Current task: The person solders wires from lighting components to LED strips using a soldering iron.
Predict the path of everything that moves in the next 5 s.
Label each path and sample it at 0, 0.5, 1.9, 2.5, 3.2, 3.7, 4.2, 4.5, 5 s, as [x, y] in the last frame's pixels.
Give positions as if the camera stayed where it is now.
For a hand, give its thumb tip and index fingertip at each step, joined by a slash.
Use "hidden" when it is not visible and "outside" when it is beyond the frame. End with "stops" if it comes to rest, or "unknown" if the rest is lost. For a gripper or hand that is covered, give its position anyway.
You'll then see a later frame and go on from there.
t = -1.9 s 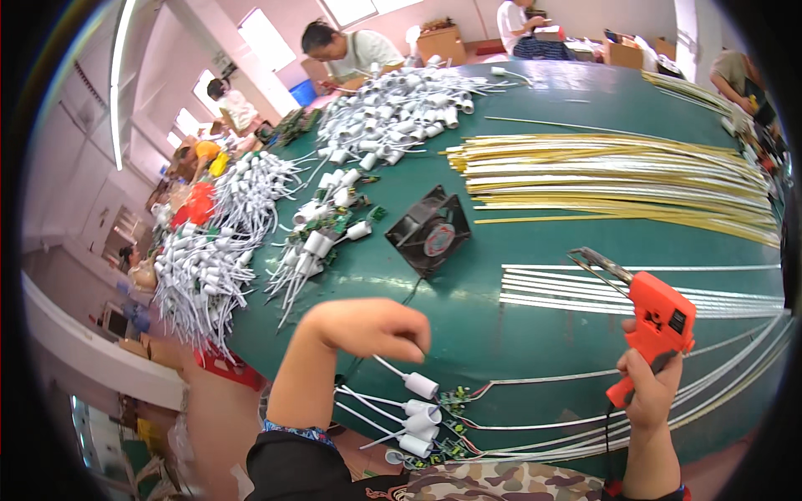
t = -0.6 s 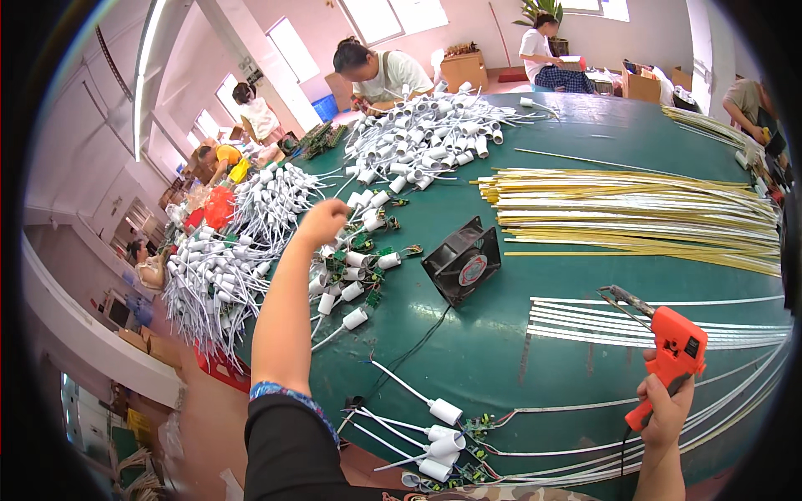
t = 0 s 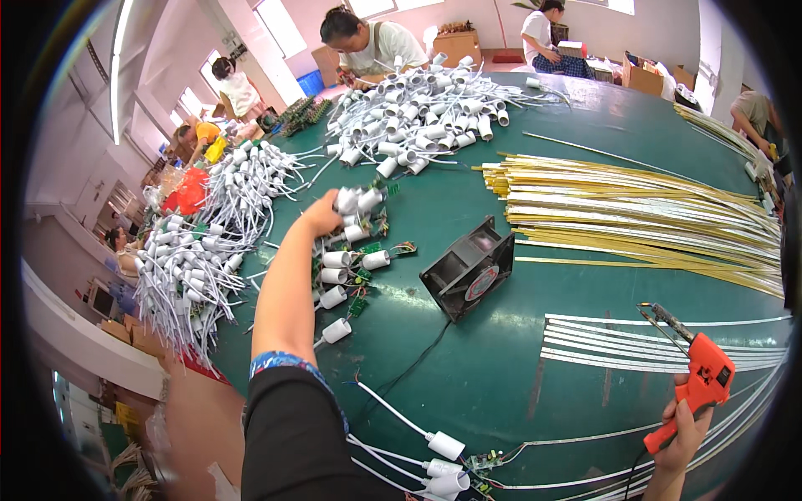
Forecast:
orange soldering gun: [707, 372] [711, 366] [685, 384] [655, 380] [674, 379] [692, 385] [713, 375] [677, 382] [631, 395]
bunch of white end caps with circuit boards: [357, 203] [340, 259] stops
white end cap with circuit board and wires: hidden hidden [488, 391] [584, 428] [600, 444] [560, 460] [463, 414] [457, 390] [466, 381]
left hand: [335, 221]/[336, 195] [298, 263]/[314, 231] [492, 416]/[507, 371] [595, 428]/[610, 387] [600, 441]/[603, 420] [604, 429]/[597, 433] [487, 406]/[478, 402] [520, 371]/[509, 375] [527, 357]/[518, 358]
right hand: [684, 404]/[696, 373] [688, 402]/[696, 371] [657, 423]/[657, 396] [612, 428]/[631, 393] [632, 420]/[641, 393] [641, 423]/[648, 411] [662, 415]/[668, 401] [638, 430]/[650, 385] [612, 436]/[620, 394]

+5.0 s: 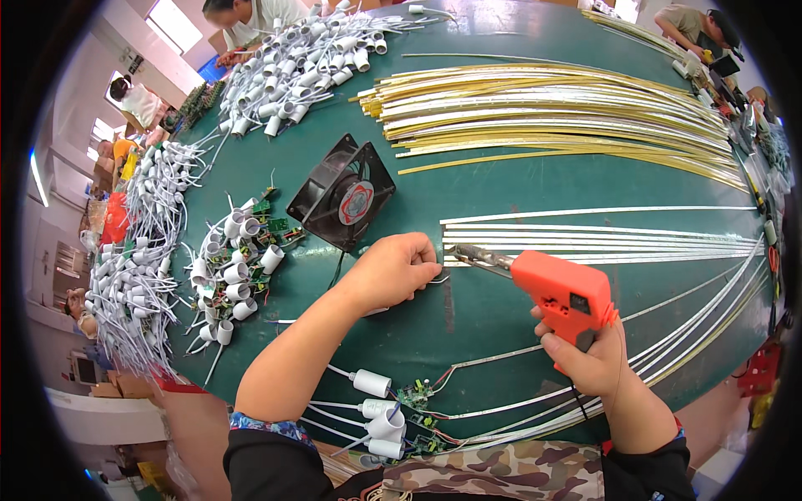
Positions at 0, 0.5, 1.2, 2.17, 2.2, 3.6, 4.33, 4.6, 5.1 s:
orange soldering gun: [561, 292] [546, 305] [557, 301] [566, 296] [566, 296] [559, 293] [546, 301] [543, 303] [555, 300]
left hand: [437, 271]/[428, 273] [437, 267]/[426, 270] [437, 269]/[427, 272] [427, 269]/[426, 266] [427, 268]/[426, 265] [419, 271]/[433, 265] stops
right hand: [551, 342]/[548, 292] [534, 349]/[537, 310] [541, 349]/[547, 309] [550, 345]/[554, 303] [550, 345]/[553, 303] [548, 343]/[547, 294] [533, 348]/[537, 301] [533, 348]/[537, 301] [542, 347]/[546, 306]

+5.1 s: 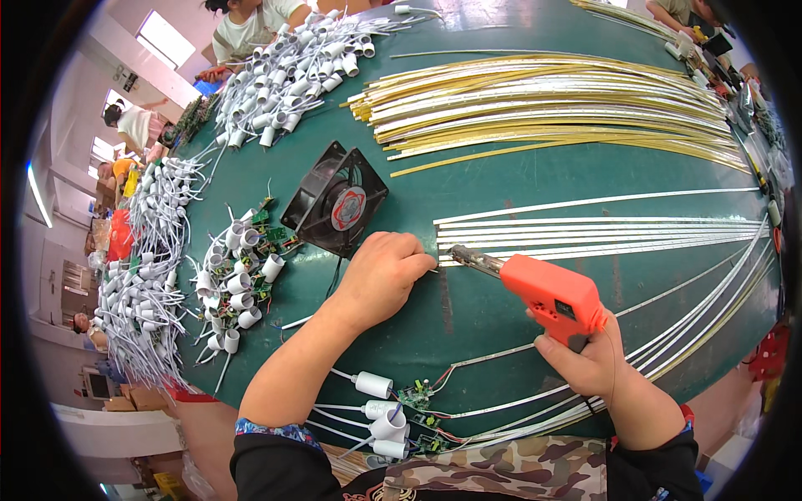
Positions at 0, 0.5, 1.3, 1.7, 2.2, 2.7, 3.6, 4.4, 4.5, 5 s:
orange soldering gun: [553, 296] [559, 295] [553, 294] [551, 295] [547, 299] [545, 303] [570, 289] [573, 291] [575, 290] [613, 279]
white end cap with circuit board and wires: hidden hidden hidden hidden hidden hidden hidden hidden [398, 269] [389, 379]
long white LED strip: [601, 253] [601, 253] [601, 253] [601, 253] [601, 253] [601, 253] [601, 253] [601, 253] [601, 253] [562, 313]
right hand: [541, 344]/[544, 302] [545, 345]/[548, 302] [542, 344]/[546, 297] [540, 345]/[542, 301] [536, 346]/[539, 302] [535, 348]/[538, 299] [558, 337]/[557, 285] [561, 336]/[556, 286] [562, 336]/[558, 287] [588, 331]/[603, 268]

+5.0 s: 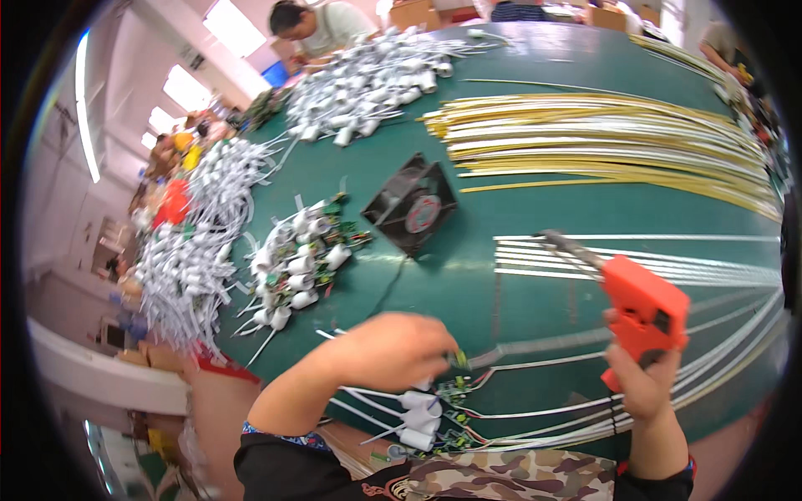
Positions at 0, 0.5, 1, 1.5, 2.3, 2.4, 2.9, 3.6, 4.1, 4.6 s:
orange soldering gun: [644, 307] [659, 302] [651, 301] [666, 299] [575, 338] [582, 331] [640, 304] [674, 288] [672, 291] [637, 292]
white end cap with circuit board and wires: [432, 373] [423, 438] stops
white end cap with circuit board and wires: [337, 257] [332, 258] [348, 239] [326, 250] [517, 373] [519, 373] [533, 371] [493, 340] [465, 256] [440, 269]
long white LED strip: [595, 336] [650, 334] stops
left hand: [443, 375]/[449, 356] [332, 264]/[326, 253] [352, 253]/[344, 230] [331, 253]/[328, 234] [566, 338]/[565, 333] [566, 336]/[563, 336] [562, 349]/[566, 330] [531, 312]/[530, 308] [461, 270]/[453, 268] [469, 279]/[477, 272]
right hand: [617, 352]/[636, 296] [627, 354]/[644, 296] [622, 352]/[637, 295] [638, 347]/[644, 294] [558, 369]/[608, 305] [563, 364]/[603, 300] [581, 358]/[595, 326] [619, 326]/[630, 311] [617, 330]/[633, 300] [602, 340]/[612, 300]

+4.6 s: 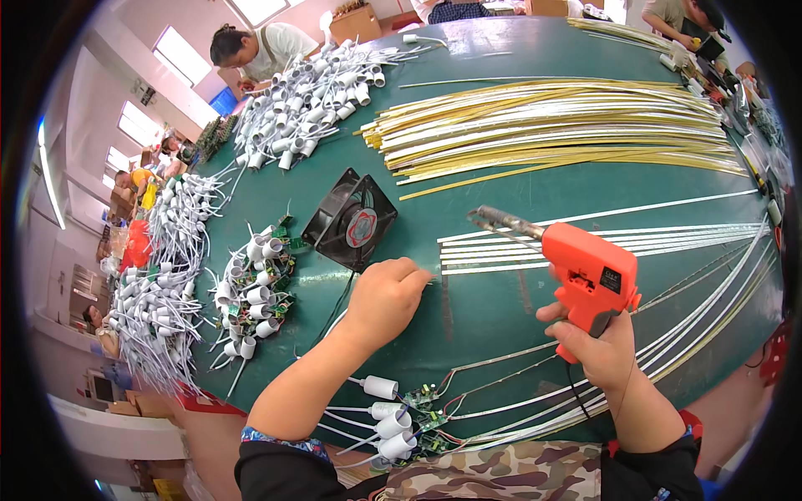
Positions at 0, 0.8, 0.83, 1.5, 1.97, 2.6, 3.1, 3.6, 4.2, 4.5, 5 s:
orange soldering gun: [589, 273] [534, 306] [532, 306] [556, 298] [533, 308] [551, 299] [547, 302] [542, 303] [532, 305] [531, 304] [559, 292]
white end cap with circuit board and wires: [386, 280] [360, 300] [360, 300] [360, 300] [359, 299] [359, 299] hidden hidden hidden hidden hidden
right hand: [559, 326]/[564, 285] [526, 346]/[530, 302] [525, 346]/[530, 302] [539, 343]/[544, 303] [525, 350]/[530, 305] [536, 345]/[542, 303] [537, 345]/[542, 301] [533, 346]/[539, 300] [522, 343]/[529, 297] [523, 343]/[529, 296] [541, 338]/[548, 296]

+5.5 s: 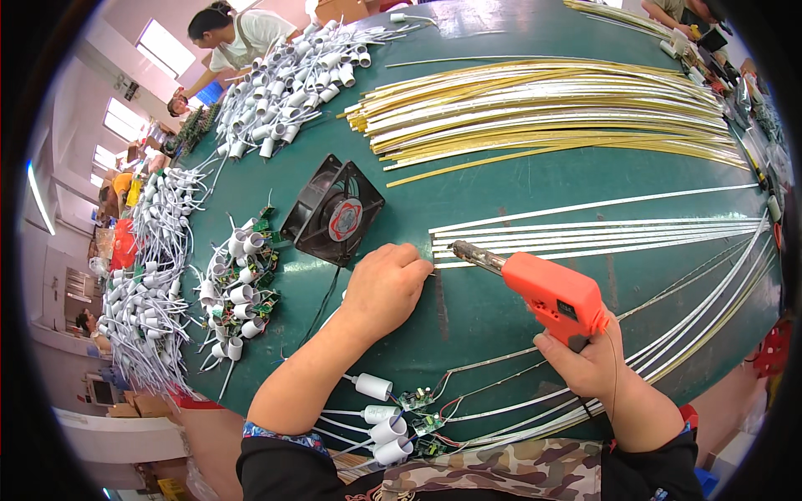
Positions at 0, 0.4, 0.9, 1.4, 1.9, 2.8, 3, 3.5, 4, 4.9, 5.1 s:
orange soldering gun: [554, 294] [560, 292] [544, 298] [539, 300] [536, 303] [565, 291] [563, 293] [567, 290] [650, 272] [633, 265] [616, 279]
white end cap with circuit board and wires: hidden hidden [348, 295] [350, 293] [349, 293] [349, 291] [346, 292] [391, 285] [387, 402] stops
white end cap with circuit board and wires: hidden hidden hidden hidden hidden hidden hidden hidden hidden [158, 273] [381, 378]
long white LED strip: [601, 250] [601, 250] [601, 250] [601, 250] [601, 250] [601, 250] [601, 250] [603, 251] [555, 378] stops
left hand: [417, 277]/[424, 270] [421, 274]/[423, 263] [421, 278]/[428, 271] [421, 280]/[430, 270] [421, 282]/[430, 271] [420, 281]/[429, 271] [419, 281]/[427, 268] [393, 302]/[387, 280] [289, 339]/[282, 315] [173, 272]/[151, 242] [352, 341]/[368, 296]
right hand: [539, 342]/[545, 297] [541, 341]/[549, 297] [534, 343]/[540, 297] [527, 342]/[534, 292] [528, 346]/[535, 295] [548, 338]/[556, 294] [548, 341]/[556, 295] [553, 343]/[559, 293] [611, 324]/[627, 269] [605, 314]/[598, 274] [579, 334]/[576, 293]

